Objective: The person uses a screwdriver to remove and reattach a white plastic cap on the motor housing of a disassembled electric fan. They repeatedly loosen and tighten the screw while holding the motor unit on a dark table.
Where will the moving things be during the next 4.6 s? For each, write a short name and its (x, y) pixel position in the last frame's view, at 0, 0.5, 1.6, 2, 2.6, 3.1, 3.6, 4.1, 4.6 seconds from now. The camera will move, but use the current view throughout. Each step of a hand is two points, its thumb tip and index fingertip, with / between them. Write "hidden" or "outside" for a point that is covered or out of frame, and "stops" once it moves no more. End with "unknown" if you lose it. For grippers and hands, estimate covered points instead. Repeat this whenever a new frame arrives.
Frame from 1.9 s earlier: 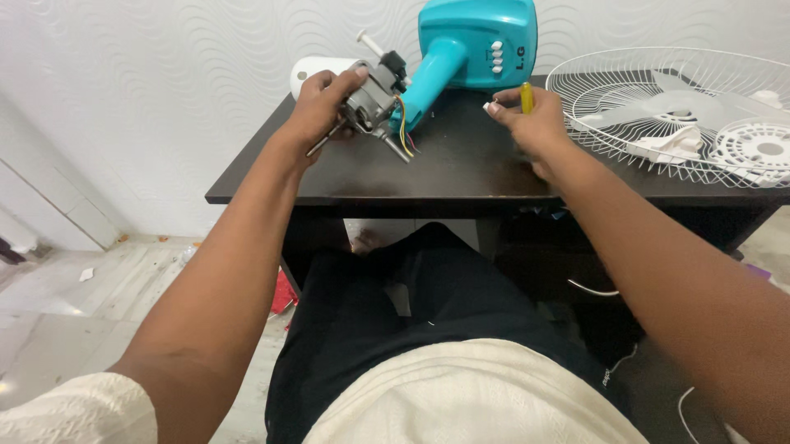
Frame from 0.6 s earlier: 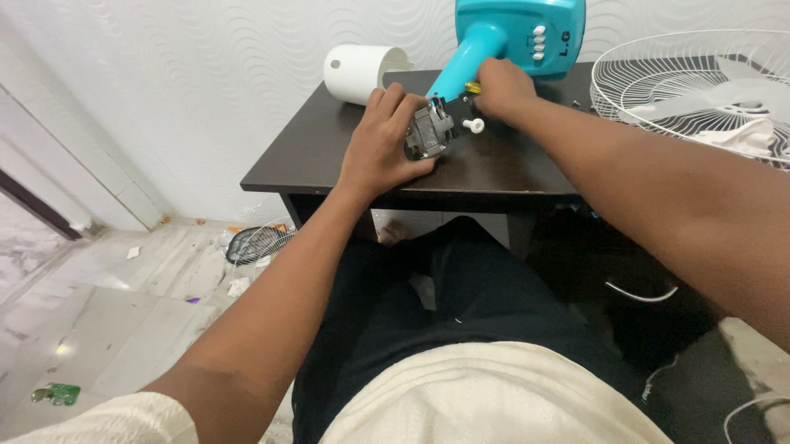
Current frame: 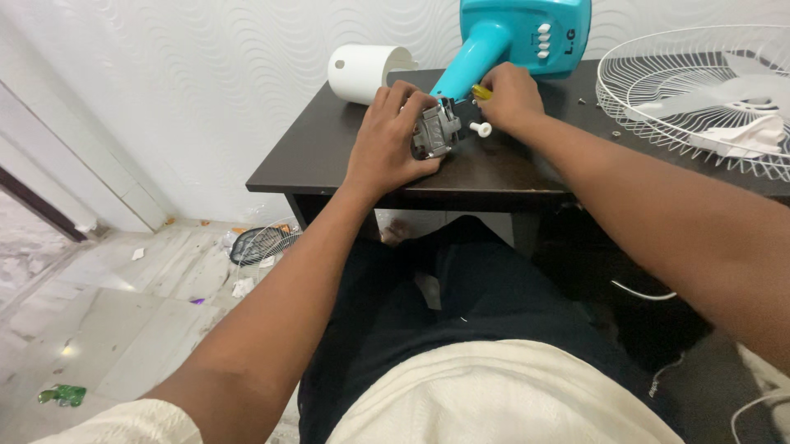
metal fan motor: (436, 128) (474, 124) (478, 106) (478, 108) (476, 108) (477, 110) (485, 115) stops
yellow-handled screwdriver: (483, 92) (573, 115) (538, 104) (543, 103) (540, 103) (540, 98) (590, 105) (560, 142) (539, 136)
left hand: (434, 155)/(432, 107) (473, 155)/(474, 95) (487, 137)/(465, 74) (487, 139)/(470, 77) (487, 139)/(467, 76) (486, 141)/(470, 81) (487, 146)/(477, 82) (483, 151)/(476, 84) (485, 154)/(479, 90)
right hand: (481, 99)/(483, 92) (542, 120)/(548, 119) (511, 109)/(513, 105) (509, 113)/(517, 108) (507, 113)/(515, 112) (505, 116)/(513, 113) (590, 85)/(577, 94) (550, 142)/(551, 134) (547, 128)/(558, 146)

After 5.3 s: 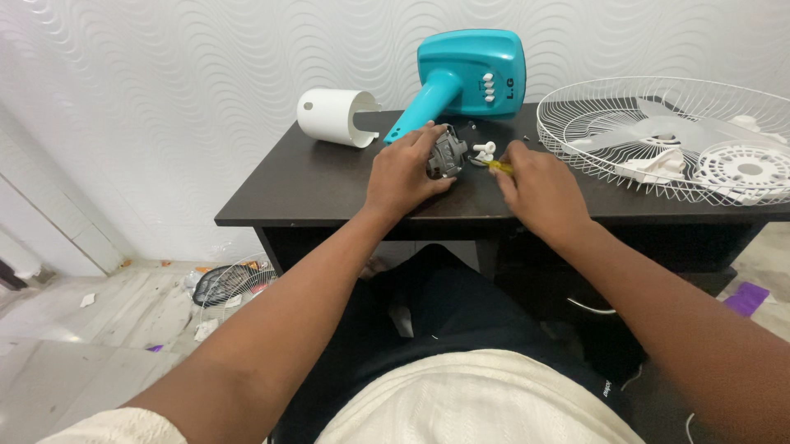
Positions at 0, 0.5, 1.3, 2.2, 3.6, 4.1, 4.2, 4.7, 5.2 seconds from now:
yellow-handled screwdriver: (497, 165) (495, 156) (491, 161) (495, 160) (494, 153) (487, 149) (489, 150) (503, 157) (506, 159)
right hand: (495, 171)/(512, 165) (491, 160)/(513, 160) (487, 168)/(505, 163) (486, 159)/(509, 161) (492, 156)/(518, 160) (489, 155)/(513, 164) (489, 154)/(514, 161) (489, 157)/(513, 154) (494, 162)/(520, 168)

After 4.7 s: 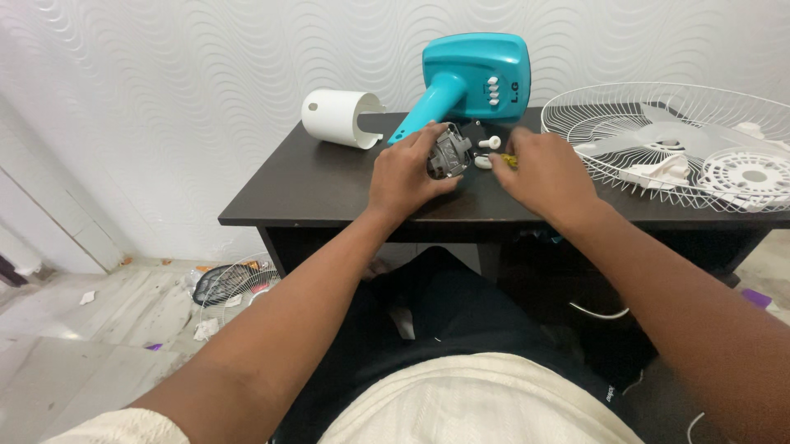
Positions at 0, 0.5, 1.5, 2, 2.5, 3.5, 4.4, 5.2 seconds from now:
right hand: (492, 158)/(517, 156) (498, 164)/(523, 170) (504, 167)/(510, 152) (503, 156)/(513, 141) (497, 154)/(521, 146) (500, 166)/(526, 156) (497, 161)/(522, 157) (502, 156)/(529, 168)

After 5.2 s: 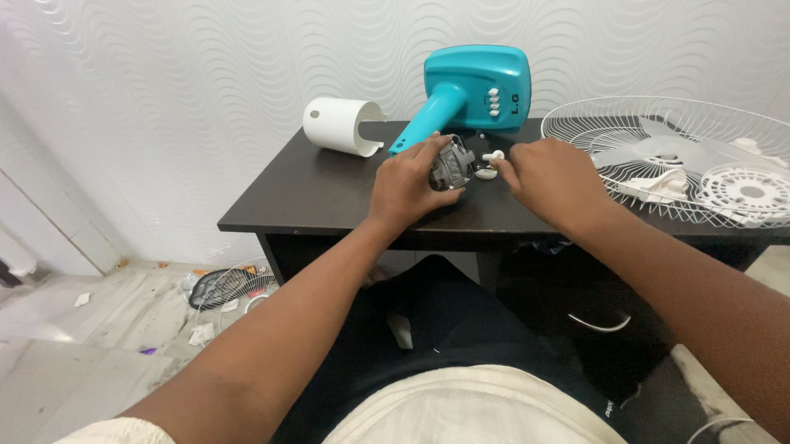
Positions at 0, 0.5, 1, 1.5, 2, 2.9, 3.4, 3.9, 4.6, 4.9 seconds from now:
metal fan motor: (454, 163) (453, 162) (450, 160) (453, 160) (450, 160) (444, 158) (447, 159) (447, 161) (437, 143) (433, 140)
yellow-handled screwdriver: (496, 164) (502, 170) (499, 168) (495, 163) (488, 158) (495, 157) (499, 159) (494, 160) (519, 147) (510, 152)
left hand: (458, 191)/(447, 136) (458, 190)/(446, 136) (455, 188)/(444, 132) (457, 188)/(445, 134) (455, 189)/(442, 134) (452, 184)/(438, 132) (453, 186)/(439, 132) (454, 188)/(439, 135) (453, 167)/(422, 122) (451, 160)/(415, 120)
right hand: (501, 167)/(528, 180) (499, 181)/(515, 160) (495, 177)/(510, 165) (497, 171)/(523, 175) (489, 163)/(518, 166) (498, 165)/(518, 160) (499, 166)/(516, 155) (492, 164)/(519, 164) (526, 157)/(525, 164) (491, 167)/(500, 160)

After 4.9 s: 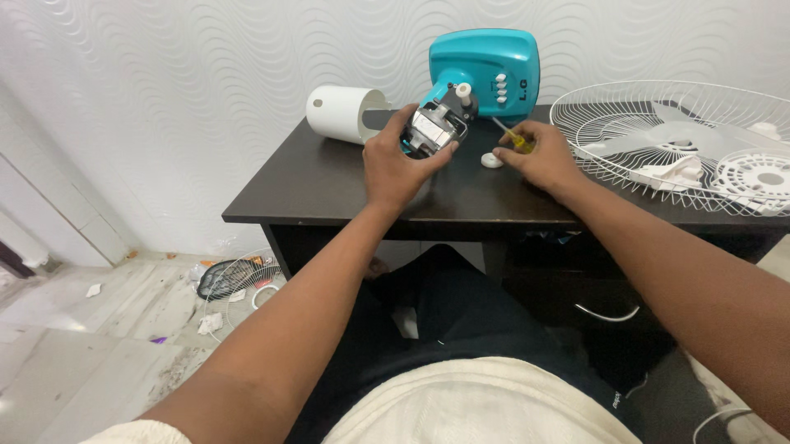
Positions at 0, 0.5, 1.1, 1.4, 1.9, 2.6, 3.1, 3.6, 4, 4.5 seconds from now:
metal fan motor: (436, 126) (431, 127) (422, 128) (424, 130) (432, 124) (415, 127) (408, 125) (421, 132) (456, 133) (436, 129)
yellow-handled screwdriver: (515, 138) (500, 152) (517, 130) (526, 126) (534, 123) (536, 123) (534, 124) (540, 116) (553, 106) (510, 130)
small round white plastic cap: (491, 160) (488, 158) (490, 146) (495, 140) (498, 137) (499, 136) (497, 138) (495, 132) (507, 94) (502, 149)
left hand: (454, 146)/(417, 105) (452, 144)/(415, 108) (434, 127)/(399, 111) (427, 124)/(400, 118) (438, 137)/(414, 110) (388, 112)/(423, 119) (379, 115)/(428, 127) (390, 108)/(442, 135) (428, 111)/(479, 133) (413, 116)/(462, 126)
right hand: (495, 154)/(505, 146) (489, 168)/(501, 150) (493, 151)/(507, 145) (497, 146)/(510, 142) (501, 142)/(513, 137) (502, 141)/(514, 136) (499, 144)/(511, 138) (503, 133)/(512, 131) (523, 91)/(516, 100) (504, 160)/(515, 141)

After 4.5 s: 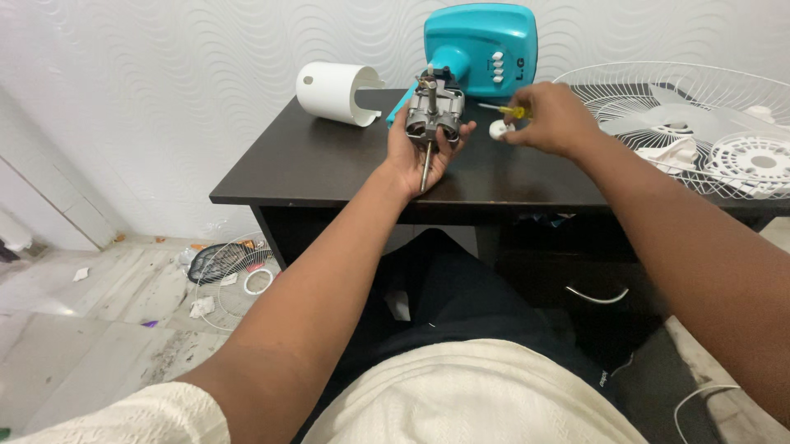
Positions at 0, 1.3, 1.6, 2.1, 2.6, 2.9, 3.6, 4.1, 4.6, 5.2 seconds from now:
yellow-handled screwdriver: (510, 111) (518, 129) (514, 135) (515, 133) (510, 130) (507, 126) (522, 118) (518, 125) stops
small round white plastic cap: (501, 130) (505, 146) stops
right hand: (503, 141)/(515, 122) (513, 149)/(511, 141) (523, 143)/(515, 134) (511, 153)/(506, 136) (491, 150)/(501, 140) (490, 149)/(498, 144) (503, 140)/(502, 130) (502, 145)/(499, 134) (507, 147)/(501, 137) (510, 153)/(511, 143)

